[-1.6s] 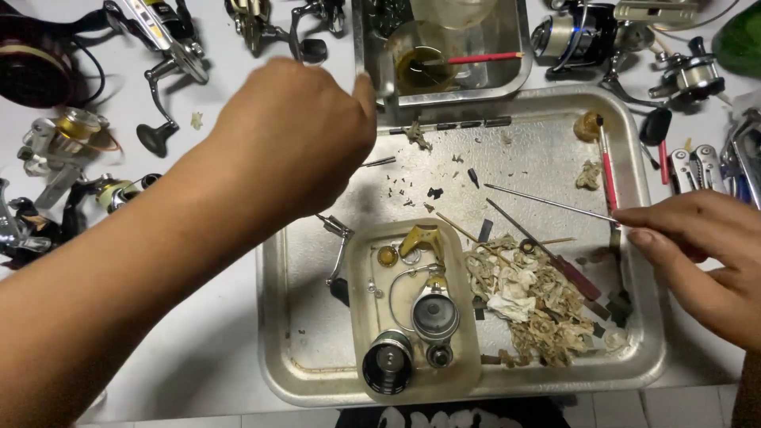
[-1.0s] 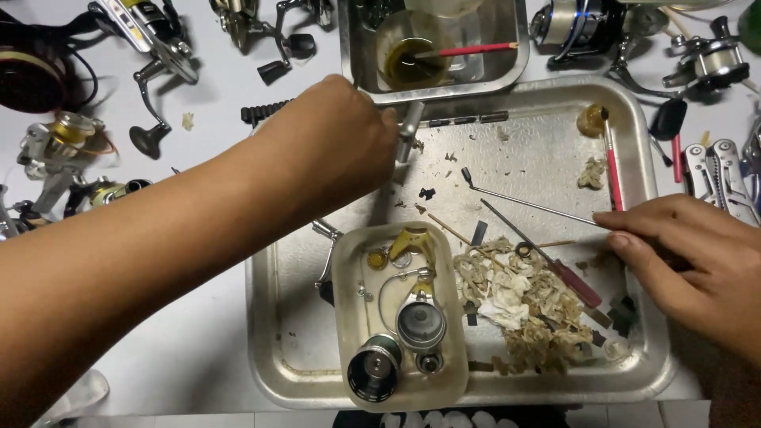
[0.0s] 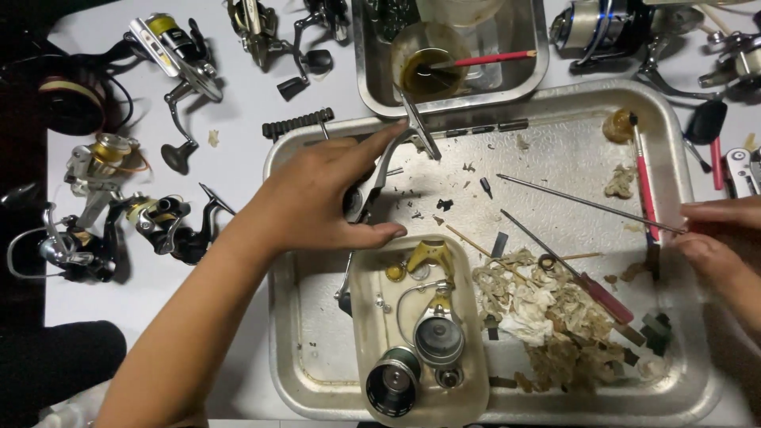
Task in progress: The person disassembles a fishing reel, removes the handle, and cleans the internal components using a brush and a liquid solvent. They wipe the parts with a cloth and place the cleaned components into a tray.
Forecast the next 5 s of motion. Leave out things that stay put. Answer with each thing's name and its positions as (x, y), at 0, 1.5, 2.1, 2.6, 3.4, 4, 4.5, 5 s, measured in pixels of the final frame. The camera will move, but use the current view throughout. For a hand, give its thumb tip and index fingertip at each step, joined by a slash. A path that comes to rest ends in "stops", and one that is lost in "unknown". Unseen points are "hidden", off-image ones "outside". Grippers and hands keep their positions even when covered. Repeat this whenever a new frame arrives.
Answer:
silver fishing reel body: (366, 193) (363, 207) (362, 197) (352, 175) (358, 181) (347, 175) (345, 184) (308, 144)
long screwdriver with red collar: (648, 222) (541, 234) (501, 212) (479, 169) (464, 183) (469, 165) (467, 164) (549, 147)
left hand: (397, 233)/(402, 125) (401, 253)/(368, 159) (395, 216)/(378, 150) (382, 190)/(363, 123) (385, 198)/(371, 127) (375, 185)/(363, 117) (375, 193)/(366, 128) (349, 157)/(298, 74)
right hand: (678, 244)/(667, 245) (582, 270)/(595, 241) (525, 228)/(547, 212) (510, 179)/(526, 162) (491, 198)/(498, 177) (500, 164)/(512, 148) (503, 158)/(513, 147) (612, 131)/(613, 113)

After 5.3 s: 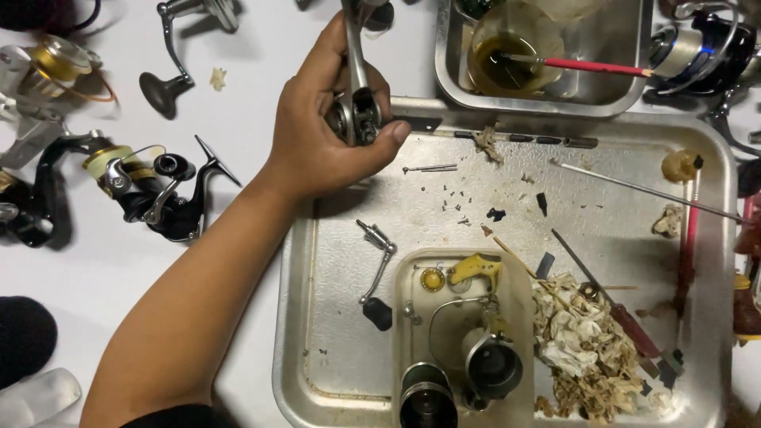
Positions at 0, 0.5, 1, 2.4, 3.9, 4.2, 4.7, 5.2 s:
silver fishing reel body: (357, 113) (353, 115) (353, 113) (342, 102) (356, 108) (426, 154) (512, 154) (499, 162)
long screwdriver with red collar: (640, 215) (672, 260) (639, 253) hidden hidden hidden hidden hidden
left hand: (407, 127)/(372, 12) (405, 125)/(361, 9) (404, 127)/(367, 27) (393, 106)/(345, 79) (419, 121)/outside (491, 197)/(445, 43) (510, 156)/(489, 57) (506, 160)/(489, 53)

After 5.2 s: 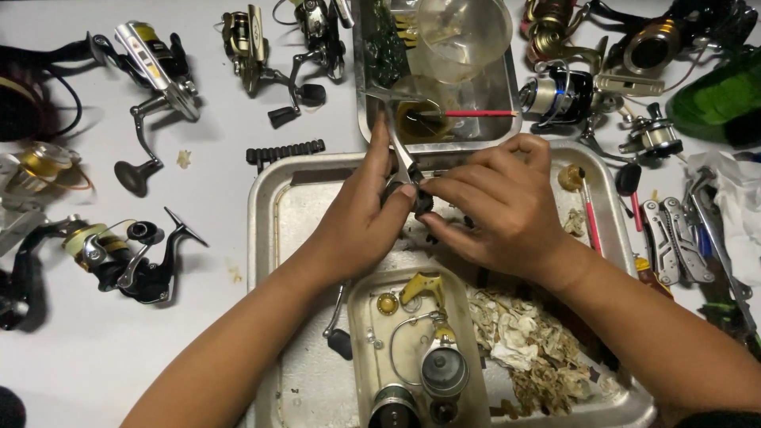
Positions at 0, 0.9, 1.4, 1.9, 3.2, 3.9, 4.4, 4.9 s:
silver fishing reel body: (409, 188) (414, 190) (417, 190) (422, 194) (441, 184) (466, 181) stops
left hand: (412, 185)/(385, 111) (418, 187)/(391, 109) (421, 187)/(392, 107) (425, 190)/(397, 109) (434, 201)/(433, 128) (419, 184)/(423, 176) (413, 179)/(418, 175) (419, 181)/(424, 169)
right hand: (418, 211)/(433, 190) (424, 205)/(439, 191) (428, 207)/(444, 190) (431, 219)/(448, 197) (450, 199)/(449, 160) (477, 182)/(468, 150) (478, 184)/(468, 154) (479, 173)/(459, 162)

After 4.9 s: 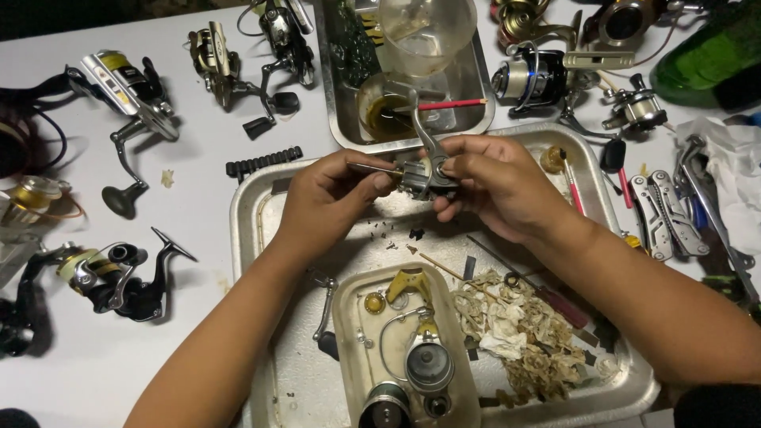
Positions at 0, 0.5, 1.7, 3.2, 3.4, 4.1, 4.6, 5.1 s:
silver fishing reel body: (430, 176) (422, 179) (408, 153) (416, 151) (414, 157) (405, 164) (403, 160) (391, 151)
left hand: (385, 179)/(390, 167) (381, 177)/(382, 165) (353, 151)/(357, 148) (358, 157)/(361, 142) (375, 172)/(373, 140) (382, 186)/(372, 136) (382, 186)/(366, 133) (371, 175)/(358, 127)
right hand: (446, 165)/(427, 156) (441, 168)/(421, 163) (440, 173)/(430, 141) (442, 175)/(447, 137) (441, 178)/(450, 134) (442, 168)/(446, 144) (447, 161)/(453, 143) (449, 173)/(454, 143)

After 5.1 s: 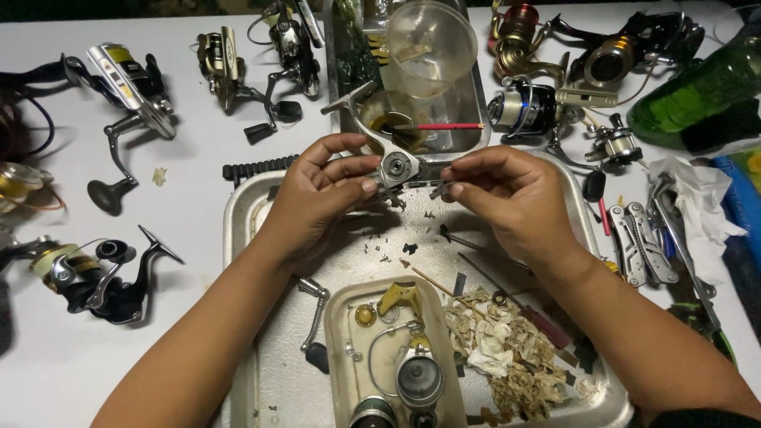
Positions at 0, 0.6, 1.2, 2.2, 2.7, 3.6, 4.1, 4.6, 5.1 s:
silver fishing reel body: (395, 166) (382, 152) (378, 151) (363, 143) (334, 128) (285, 136) (372, 181) (376, 182) (371, 199)
small metal oscillation slider: (439, 190) (431, 195) (428, 200) (512, 254) (423, 212) (338, 250) stops
small dark round gear: hidden hidden hidden hidden hidden hidden hidden (403, 185) (395, 200)
left hand: (375, 188)/(364, 141) (361, 178)/(345, 132) (358, 176)/(343, 130) (345, 171)/(324, 124) (317, 160)/(292, 122) (270, 174)/(239, 130) (348, 204)/(338, 150) (355, 207)/(347, 147) (352, 215)/(352, 158)
right hand: (450, 191)/(456, 164) (439, 199)/(449, 161) (435, 202)/(444, 161) (520, 260)/(532, 211) (428, 212)/(421, 170) (345, 243)/(329, 214) (399, 205)/(395, 158) (403, 197)/(400, 161) (398, 205)/(392, 170)

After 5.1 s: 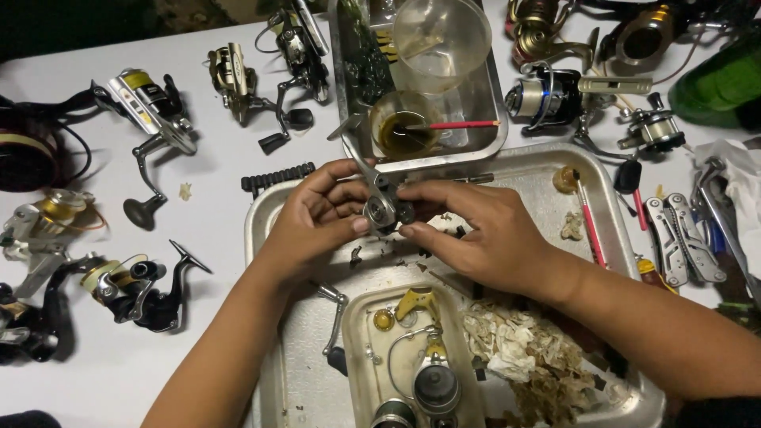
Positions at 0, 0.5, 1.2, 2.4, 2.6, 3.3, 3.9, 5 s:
silver fishing reel body: (383, 208) (386, 206) (383, 196) (292, 169) (299, 175) (327, 209) (343, 228) (369, 186)
small dark round gear: (404, 213) (409, 211) (413, 204) (348, 255) stops
left hand: (364, 226)/(362, 167) (365, 225)/(372, 168) (372, 219)/(373, 159) (281, 199)/(273, 144) (288, 205)/(278, 144) (307, 232)/(324, 164) (325, 247)/(338, 173) (354, 224)/(347, 216)
right hand: (406, 221)/(397, 186) (409, 220)/(401, 186) (412, 218)/(407, 184) (350, 271)/(345, 251) (357, 247)/(348, 222) (349, 250)/(339, 191) (353, 267)/(338, 213) (371, 220)/(376, 157)

